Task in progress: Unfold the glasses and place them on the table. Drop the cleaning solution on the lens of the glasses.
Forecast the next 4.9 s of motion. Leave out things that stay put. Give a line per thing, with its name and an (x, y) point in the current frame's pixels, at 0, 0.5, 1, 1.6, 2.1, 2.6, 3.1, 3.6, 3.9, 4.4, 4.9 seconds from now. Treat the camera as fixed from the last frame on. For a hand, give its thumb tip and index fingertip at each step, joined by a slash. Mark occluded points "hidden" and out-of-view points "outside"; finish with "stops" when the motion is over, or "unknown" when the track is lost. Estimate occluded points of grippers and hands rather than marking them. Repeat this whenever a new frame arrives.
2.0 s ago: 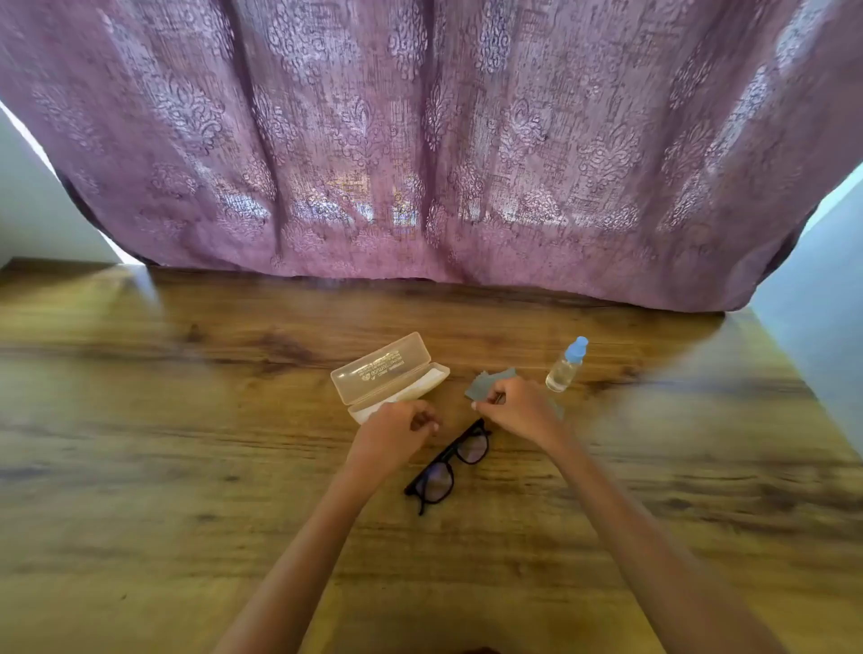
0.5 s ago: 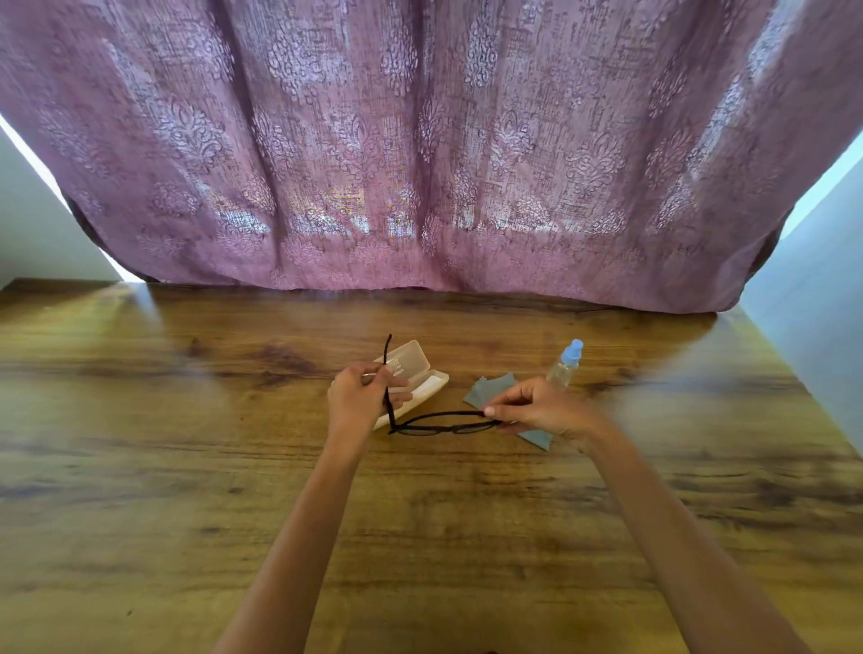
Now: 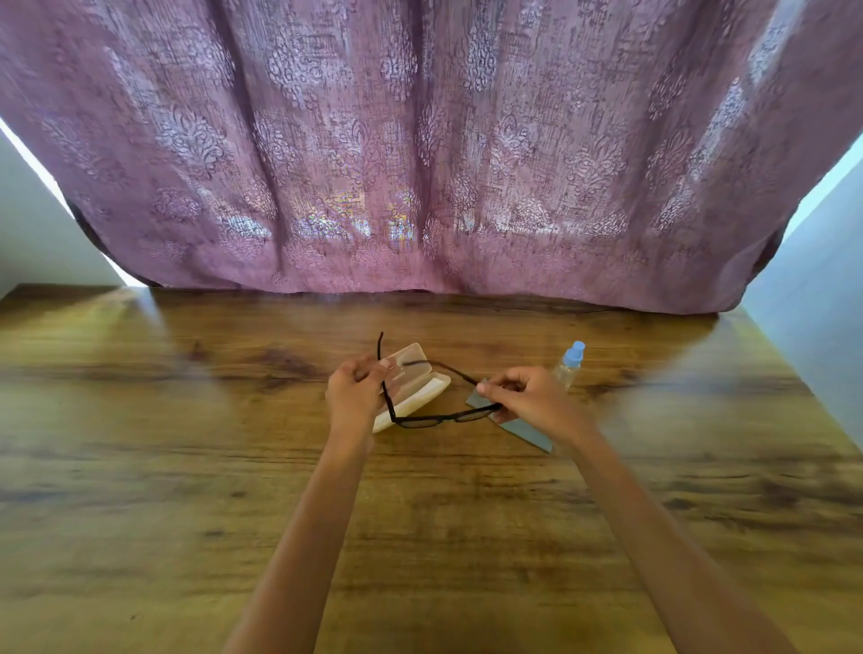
black-framed glasses: (445, 414) (467, 370) (481, 312) (483, 316) (477, 325) (477, 326) (483, 326) stops
small spray bottle with blue top: (568, 367) (568, 367) (568, 367) (572, 360) (492, 354) (494, 355) (539, 335) (550, 330) (583, 338) (596, 370) (596, 378)
left hand: (386, 361)/(382, 355) (406, 373)/(418, 355) (412, 320)/(421, 307) (411, 342)/(421, 319) (418, 352)/(425, 330) (418, 353)/(427, 330) (414, 351)/(423, 329) (413, 354)/(421, 329) (412, 354)/(421, 331) (416, 358)/(424, 334) (414, 361)/(422, 337)
right hand: (478, 385)/(482, 389) (504, 339)/(507, 350) (571, 311)/(573, 318) (567, 352)/(587, 326) (457, 369)/(468, 320) (466, 372)/(470, 326) (507, 352)/(516, 306) (526, 349)/(529, 303) (569, 347)/(583, 309) (581, 374)/(595, 363) (571, 410)/(592, 403)

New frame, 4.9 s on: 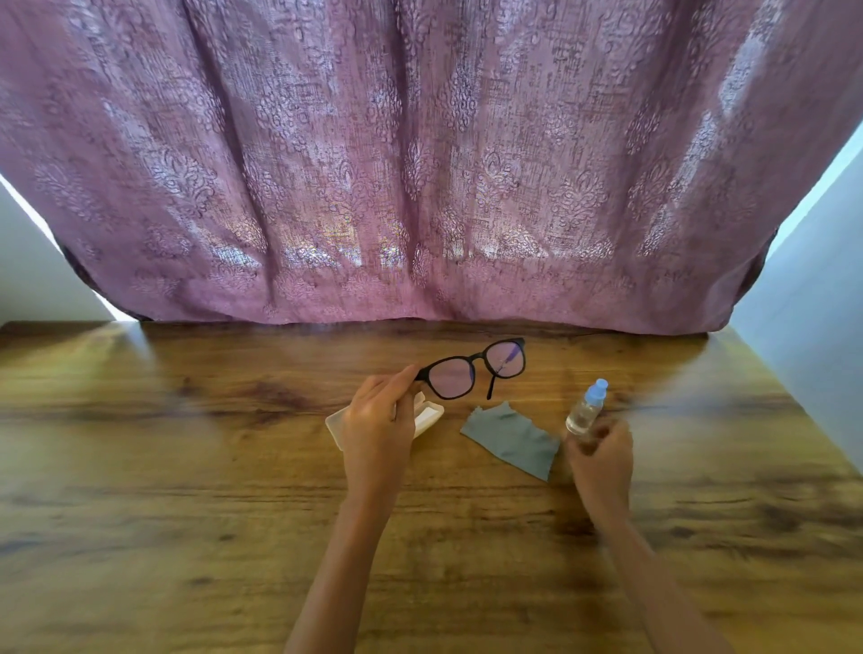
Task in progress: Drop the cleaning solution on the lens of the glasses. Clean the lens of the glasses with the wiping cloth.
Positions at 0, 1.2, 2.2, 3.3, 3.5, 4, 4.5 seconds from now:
black-framed glasses: (476, 361) (475, 355) (468, 352) (467, 347) (460, 344) stops
grey-green wiping cloth: (511, 438) (487, 401) (466, 374) (453, 369) (454, 383) (446, 376) (460, 360)
left hand: (406, 394)/(413, 369) (410, 382)/(419, 366) (405, 380)/(415, 364) (405, 380)/(418, 361) (396, 383)/(406, 360) (396, 386)/(406, 363) (392, 380)/(402, 361)
right hand: (567, 436)/(587, 428) (474, 393)/(473, 367) (460, 393)/(451, 361) (448, 384)/(436, 355) (447, 402)/(436, 369) (439, 399)/(428, 365) (452, 382)/(444, 348)

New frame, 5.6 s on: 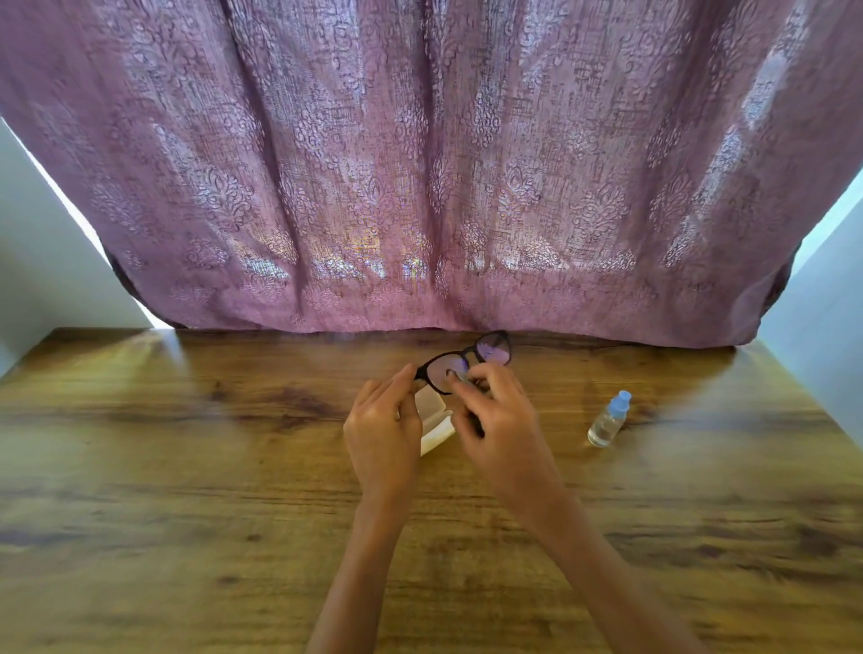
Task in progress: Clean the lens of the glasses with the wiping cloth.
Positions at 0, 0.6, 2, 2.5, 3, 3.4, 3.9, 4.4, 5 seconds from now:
grey-green wiping cloth: (472, 387) (456, 393) (473, 368) (476, 365) (471, 376) (457, 384) (456, 372) (478, 381) (541, 370)
right hand: (461, 399)/(454, 372) (450, 412)/(439, 379) (468, 383)/(456, 355) (471, 376)/(459, 351) (466, 390)/(452, 360) (454, 399)/(439, 370) (452, 392)/(437, 359) (472, 399)/(457, 363) (524, 349)/(527, 333)

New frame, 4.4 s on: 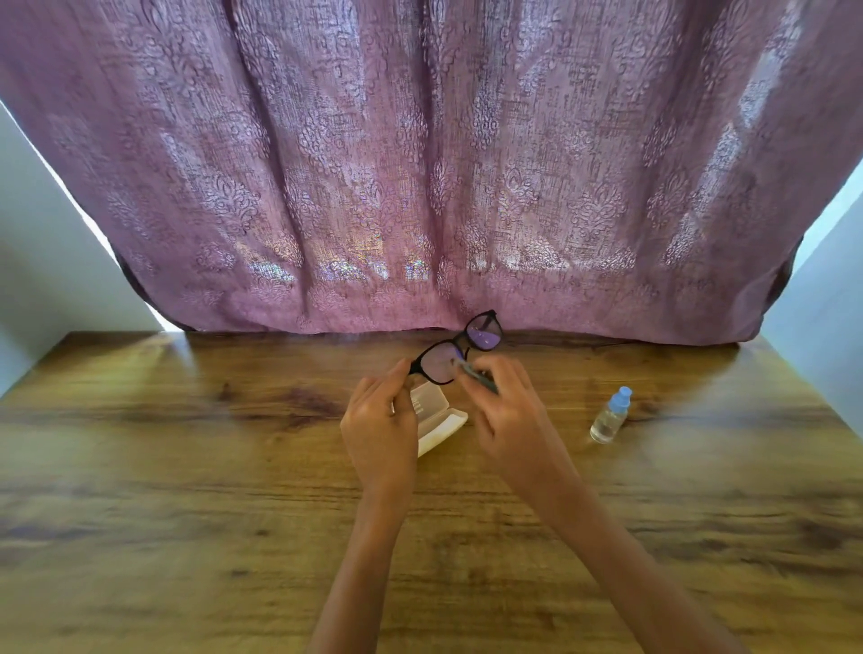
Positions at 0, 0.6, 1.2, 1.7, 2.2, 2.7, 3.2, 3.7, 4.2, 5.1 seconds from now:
black-framed glasses: (460, 341) (475, 350) (481, 369) (489, 367) (495, 363) (500, 363) (508, 360) (503, 357) (506, 361) (498, 362)
grey-green wiping cloth: (479, 378) (541, 366) (538, 377) (531, 355) (551, 356) (544, 374) (537, 376) (554, 362) (538, 362) (543, 354)
left hand: (404, 384)/(409, 359) (403, 390)/(410, 364) (477, 364)/(480, 391) (482, 364)/(478, 393) (487, 357)/(480, 382) (491, 361)/(488, 381) (500, 359)/(500, 383) (494, 354)/(494, 378) (503, 362)/(499, 384) (491, 359)/(486, 381)
right hand: (474, 395)/(459, 360) (524, 345)/(526, 329) (523, 355)/(525, 343) (530, 369)/(516, 343) (553, 366)/(537, 344) (547, 390)/(529, 358) (540, 393)/(521, 359) (558, 381)/(539, 348) (538, 382)/(519, 350) (551, 369)/(527, 341)

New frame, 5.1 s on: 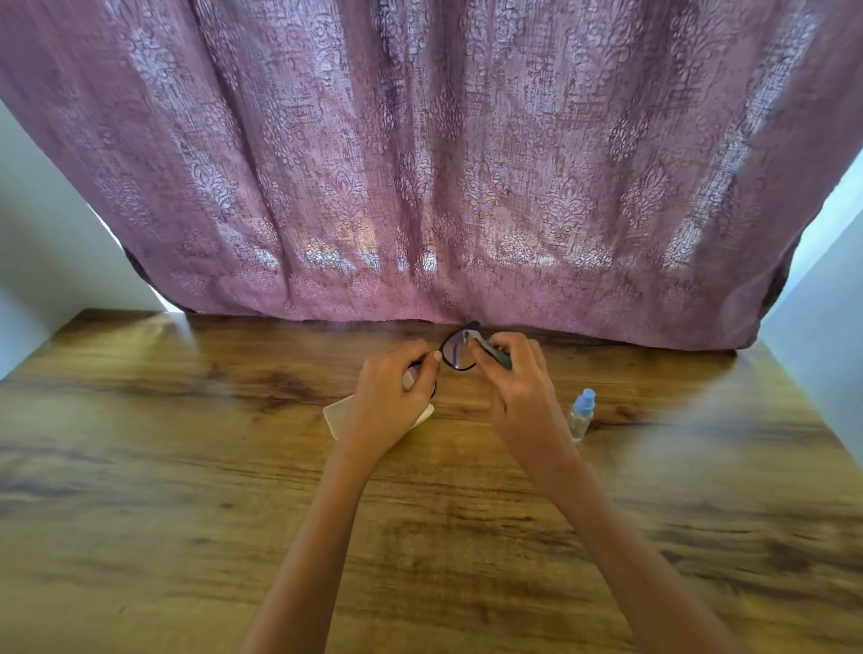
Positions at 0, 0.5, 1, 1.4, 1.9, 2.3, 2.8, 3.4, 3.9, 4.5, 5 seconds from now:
grey-green wiping cloth: (491, 351) (476, 365) (478, 365) (490, 368) (489, 366) (490, 364) (477, 371) (493, 354) (494, 353) (500, 412) (503, 449)
right hand: (496, 366)/(478, 337) (475, 383)/(458, 351) (480, 380)/(457, 353) (490, 379)/(473, 352) (490, 378)/(470, 348) (489, 377)/(472, 351) (482, 386)/(460, 359) (497, 370)/(474, 344) (497, 369)/(475, 346) (510, 420)/(496, 398) (501, 351)/(478, 361)

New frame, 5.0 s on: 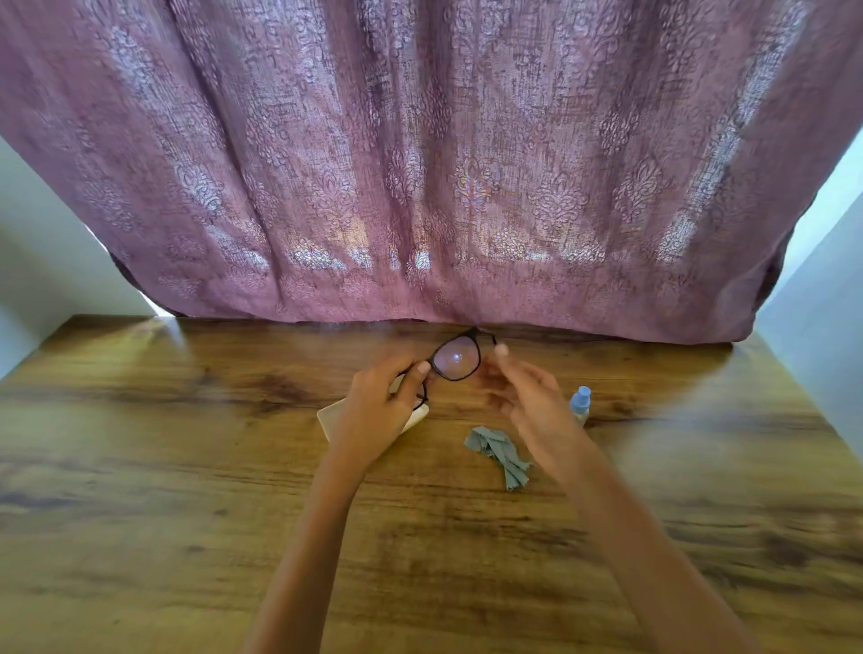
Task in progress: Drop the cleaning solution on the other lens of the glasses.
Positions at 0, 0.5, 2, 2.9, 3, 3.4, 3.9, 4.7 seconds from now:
black-framed glasses: (434, 367) (440, 362) (467, 369) (485, 360) (484, 360) (480, 364) stops
small spray bottle with blue top: (578, 406) (578, 406) (555, 401) (478, 386) (475, 392) (515, 373) (525, 373) (521, 377)
left hand: (424, 364)/(428, 383) (430, 362)/(427, 338) (414, 383)/(415, 364) (416, 375)/(422, 352) stops
right hand: (494, 351)/(471, 362) (447, 343)/(447, 342) (543, 399)/(555, 365) (458, 397)/(457, 350) (456, 403)/(457, 355) (493, 386)/(497, 340) (506, 386)/(508, 341) (497, 390)/(502, 342)

